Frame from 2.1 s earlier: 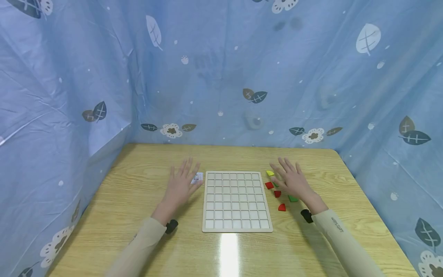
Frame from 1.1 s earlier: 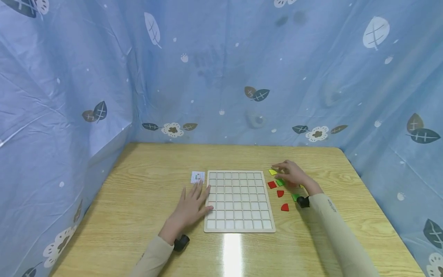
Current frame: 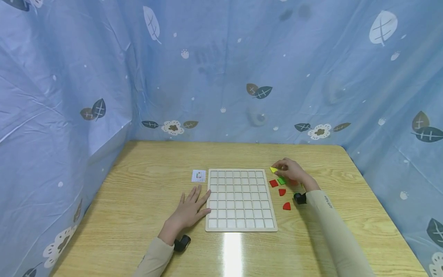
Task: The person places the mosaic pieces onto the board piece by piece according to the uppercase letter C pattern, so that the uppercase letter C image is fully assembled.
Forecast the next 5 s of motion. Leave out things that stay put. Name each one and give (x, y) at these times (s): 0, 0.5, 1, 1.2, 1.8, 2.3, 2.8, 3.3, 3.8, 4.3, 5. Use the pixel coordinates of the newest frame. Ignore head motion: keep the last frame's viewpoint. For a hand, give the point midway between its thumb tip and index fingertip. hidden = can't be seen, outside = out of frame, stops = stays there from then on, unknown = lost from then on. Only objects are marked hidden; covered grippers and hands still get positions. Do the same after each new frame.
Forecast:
yellow quarter-circle tile: (273, 170) (272, 170) (269, 171) (268, 171) (258, 172) (254, 174) (252, 176) (248, 178) stops
right hand: (276, 171) (275, 171) (271, 172) (270, 172) (260, 174) (256, 176) (253, 178) (248, 180) stops

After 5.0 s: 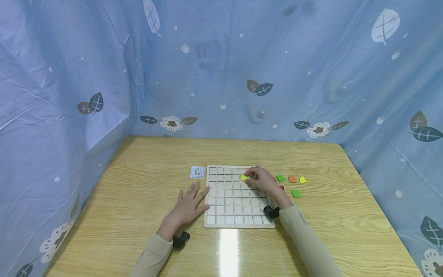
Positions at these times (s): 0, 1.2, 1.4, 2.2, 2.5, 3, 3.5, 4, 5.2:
red square tile: (275, 178) (275, 178) (275, 178) (275, 178) (271, 180) (271, 180) (271, 180) (269, 178) (250, 175)
right hand: (246, 180) (258, 178) (261, 179) (274, 182) (276, 180) (275, 180) (275, 180) (273, 179) (254, 177)

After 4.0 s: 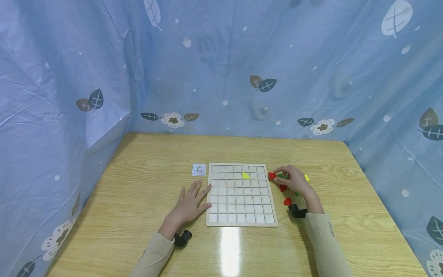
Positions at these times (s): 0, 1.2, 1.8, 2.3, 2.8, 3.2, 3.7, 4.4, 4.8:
red square tile: (272, 176) (253, 173) (243, 175) (239, 176) stops
right hand: (276, 178) (256, 175) (247, 176) (242, 177) (241, 177) (245, 177) (253, 176) (272, 175) (282, 174)

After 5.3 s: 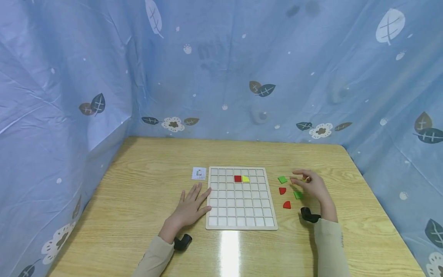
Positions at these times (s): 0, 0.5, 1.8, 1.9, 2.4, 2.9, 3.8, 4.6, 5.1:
yellow quarter-circle tile: (305, 181) (305, 181) (304, 181) (303, 181) (298, 177) (287, 175) (266, 178) (250, 179) (240, 179)
right hand: (295, 177) (303, 181) (308, 181) (307, 180) (302, 178) (291, 177) (270, 180) (252, 181) (243, 180)

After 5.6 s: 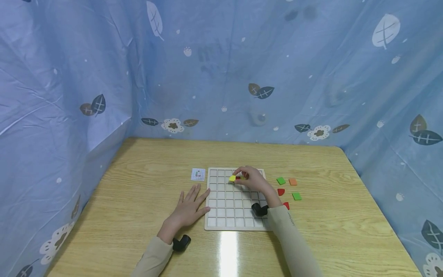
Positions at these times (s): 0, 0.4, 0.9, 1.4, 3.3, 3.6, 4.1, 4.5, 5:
right hand: (235, 180) (232, 180) (232, 181) (231, 181) (263, 179) (270, 179) (282, 180) (284, 181) (285, 182)

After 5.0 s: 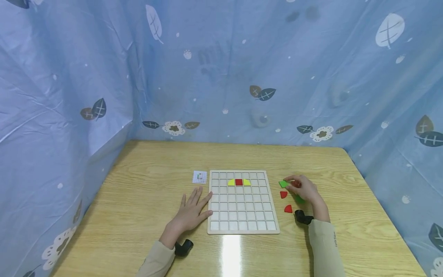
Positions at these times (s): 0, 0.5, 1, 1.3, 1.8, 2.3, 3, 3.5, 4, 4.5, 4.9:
green square tile: (284, 184) (283, 182) (275, 180) (269, 179) (254, 180) (243, 180) (234, 186) (232, 188) stops
right hand: (288, 185) (287, 184) (279, 182) (273, 181) (257, 180) (245, 181) (237, 187) (235, 191) (234, 191) (235, 192) (240, 193)

